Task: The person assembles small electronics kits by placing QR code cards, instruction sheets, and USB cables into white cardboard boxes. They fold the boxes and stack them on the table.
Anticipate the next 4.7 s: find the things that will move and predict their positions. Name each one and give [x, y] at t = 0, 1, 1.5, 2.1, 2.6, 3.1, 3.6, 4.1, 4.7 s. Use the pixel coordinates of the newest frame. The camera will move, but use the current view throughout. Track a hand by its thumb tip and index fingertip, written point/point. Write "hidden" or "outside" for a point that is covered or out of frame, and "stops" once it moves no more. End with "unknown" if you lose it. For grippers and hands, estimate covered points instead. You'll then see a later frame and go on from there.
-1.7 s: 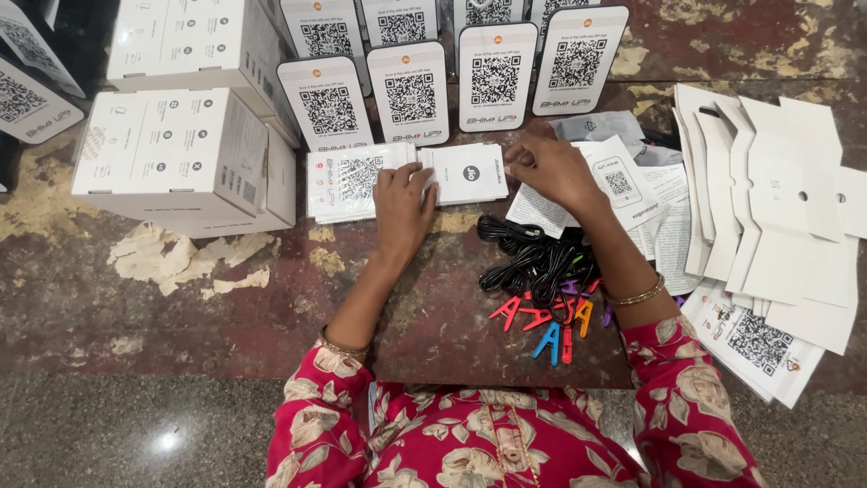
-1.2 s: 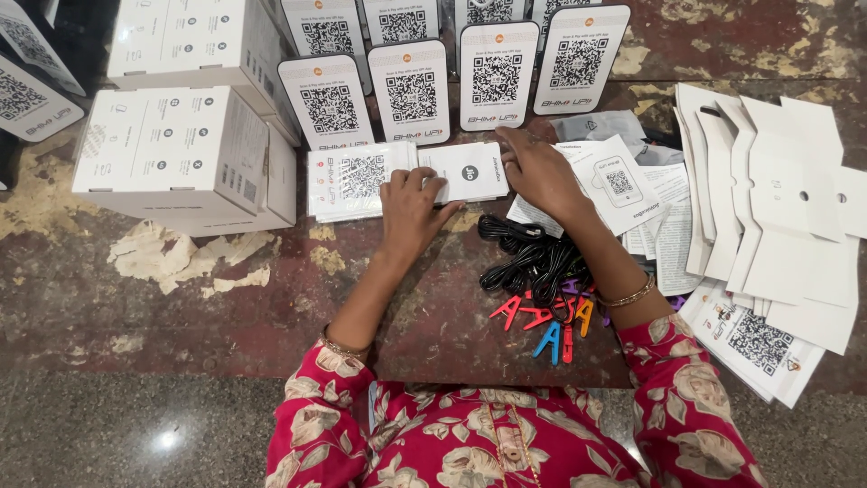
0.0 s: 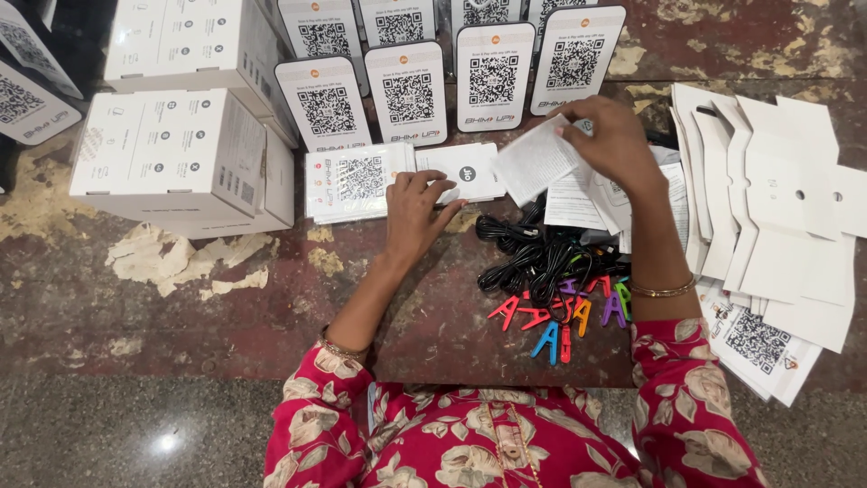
white folded leaflet with Jio logo: [536, 159] [461, 167] [458, 171] stops
white folded leaflet with QR picture: [574, 201] [574, 201] [574, 201] [574, 201] [574, 201] [574, 201] [574, 201] [573, 186] [568, 118]
left hand: [462, 204]/[450, 185] [429, 184]/[431, 179] [432, 190]/[427, 181] [432, 193]/[427, 178] [434, 193]/[428, 179] [447, 197]/[434, 181] [454, 203]/[436, 183] stops
right hand: [555, 128]/[557, 117] [508, 177]/[496, 169] [505, 188]/[493, 177] [502, 179]/[494, 166] [500, 176]/[493, 154] [495, 178]/[491, 142] [535, 147]/[531, 117] [565, 160]/[567, 125] [615, 79]/[616, 74]

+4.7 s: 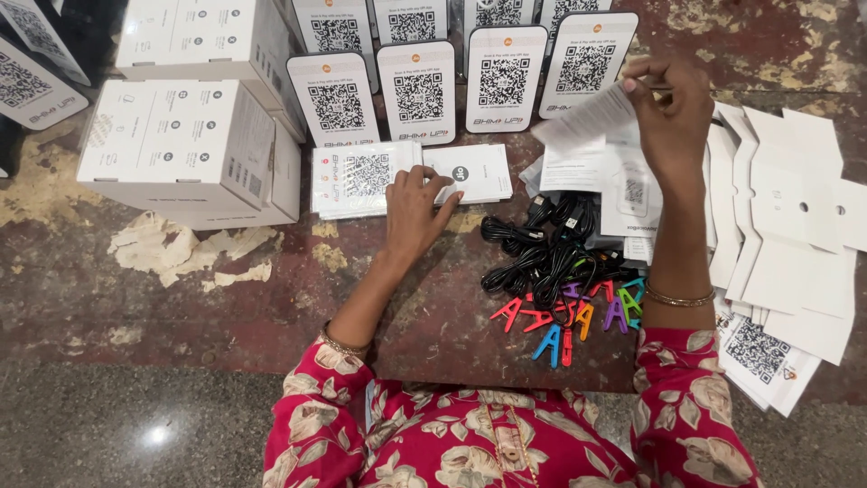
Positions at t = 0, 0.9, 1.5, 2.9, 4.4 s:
white folded leaflet with QR picture: [585, 119] [480, 142] [467, 143] [467, 171] [467, 181]
left hand: [461, 196]/[448, 183] [437, 168]/[440, 148] [431, 171]/[419, 144] [434, 188]/[432, 168] [462, 205]/[449, 183]
right hand: [627, 83]/[629, 77] [531, 138]/[533, 130] [516, 157]/[522, 133] [507, 188]/[503, 152] [575, 139]/[607, 93]

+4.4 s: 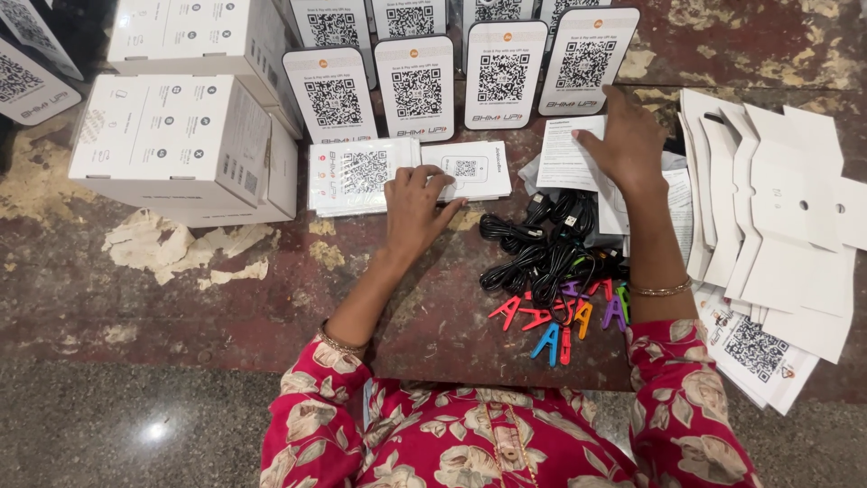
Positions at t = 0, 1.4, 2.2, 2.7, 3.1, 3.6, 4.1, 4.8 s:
white folded leaflet with QR picture: [570, 152] [476, 152] [473, 183] [481, 167] [470, 165] [471, 168] stops
left hand: [462, 203]/[449, 181] [426, 168]/[451, 149] [444, 175]/[449, 159] [444, 175]/[436, 148] [430, 169]/[418, 143] [435, 181]/[435, 159] [434, 180]/[433, 162] [458, 202]/[454, 179]
right hand: [577, 138]/[610, 92] [491, 181]/[482, 177] [498, 149]/[493, 134] [516, 132]/[510, 120] [507, 159]/[507, 124] [507, 165]/[508, 131] [505, 166]/[508, 135] [514, 161]/[509, 133]

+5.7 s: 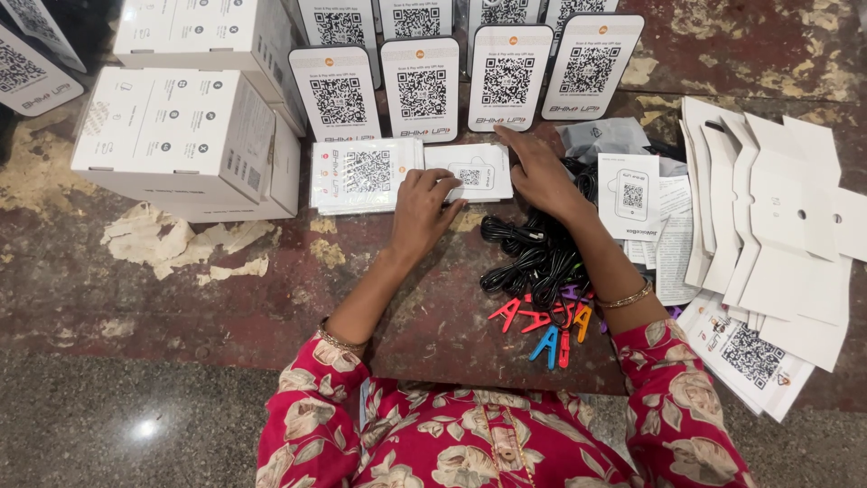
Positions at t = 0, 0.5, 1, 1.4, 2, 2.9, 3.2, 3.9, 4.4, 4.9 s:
white folded leaflet with QR picture: [630, 194] [630, 194] [630, 194] [626, 194] [595, 137] [479, 167] [480, 163] [469, 168] [466, 173] [465, 173]
left hand: [462, 202]/[458, 183] [465, 203]/[459, 184] [466, 202]/[459, 184] [464, 201]/[459, 185] [466, 197]/[458, 182] [436, 179]/[413, 138] [433, 177]/[407, 137] [429, 178]/[433, 170] [428, 183]/[429, 173] [432, 185]/[429, 173]
right hand: [518, 169]/[500, 127] [525, 160]/[511, 122] [590, 148]/[590, 115] [620, 172]/[634, 126] [639, 104]/[636, 89] [518, 153]/[521, 135] [521, 149]/[526, 125] [509, 162]/[509, 154] stops

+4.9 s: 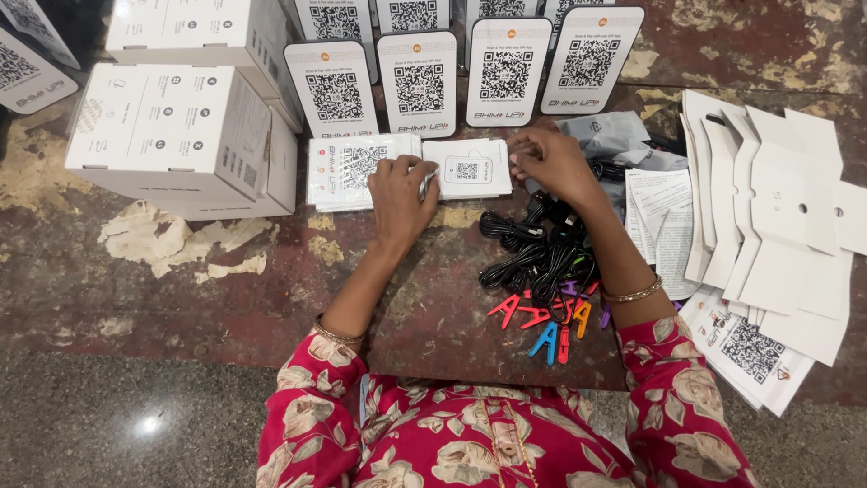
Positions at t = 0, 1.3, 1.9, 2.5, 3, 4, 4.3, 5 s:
white folded leaflet with QR picture: [660, 206] [660, 206] [660, 206] [656, 209] [639, 157] [592, 183] [615, 154] [486, 157]
white folded leaflet with Jio logo: hidden hidden hidden hidden [602, 152] [565, 179] [586, 183] [586, 183]
left hand: [433, 180]/[430, 168] [461, 202]/[448, 179] [460, 197]/[450, 178] [460, 196]/[449, 178] [460, 193]/[450, 178] [460, 195]/[456, 184] [461, 195]/[456, 184] [437, 168]/[438, 144]
right hand: [515, 157]/[511, 146] [523, 154]/[511, 130] [652, 201]/[643, 159] [642, 183]/[654, 173] [647, 110]/[657, 89] [610, 171]/[624, 140] [645, 137]/[657, 129] [531, 152]/[517, 152]

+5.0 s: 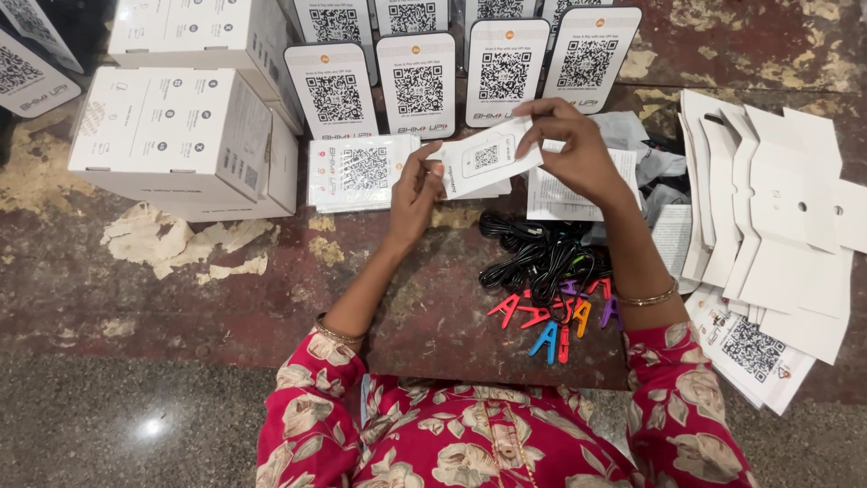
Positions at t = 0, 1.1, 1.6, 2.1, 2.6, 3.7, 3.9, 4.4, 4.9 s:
white folded leaflet with QR picture: [488, 156] [467, 168] [467, 171] [463, 171] [463, 171] [463, 171] hidden hidden hidden
white folded leaflet with Jio logo: [585, 182] [585, 182] [585, 182] [577, 184] [572, 181] [521, 168] [489, 175] [467, 157] [465, 162]
left hand: [439, 168]/[439, 144] [432, 178]/[431, 166] [438, 185]/[431, 170] [462, 205]/[446, 180] [458, 203]/[450, 185] [442, 173]/[445, 146] [441, 172]/[442, 145] [435, 173]/[414, 138] [434, 173]/[430, 160]
right hand: [532, 151]/[518, 151] [514, 172]/[501, 156] [513, 173]/[503, 159] [542, 182]/[533, 139] [559, 199]/[563, 136] [550, 136]/[551, 150] [519, 145]/[526, 158] [517, 130]/[506, 116] [515, 146]/[510, 108]

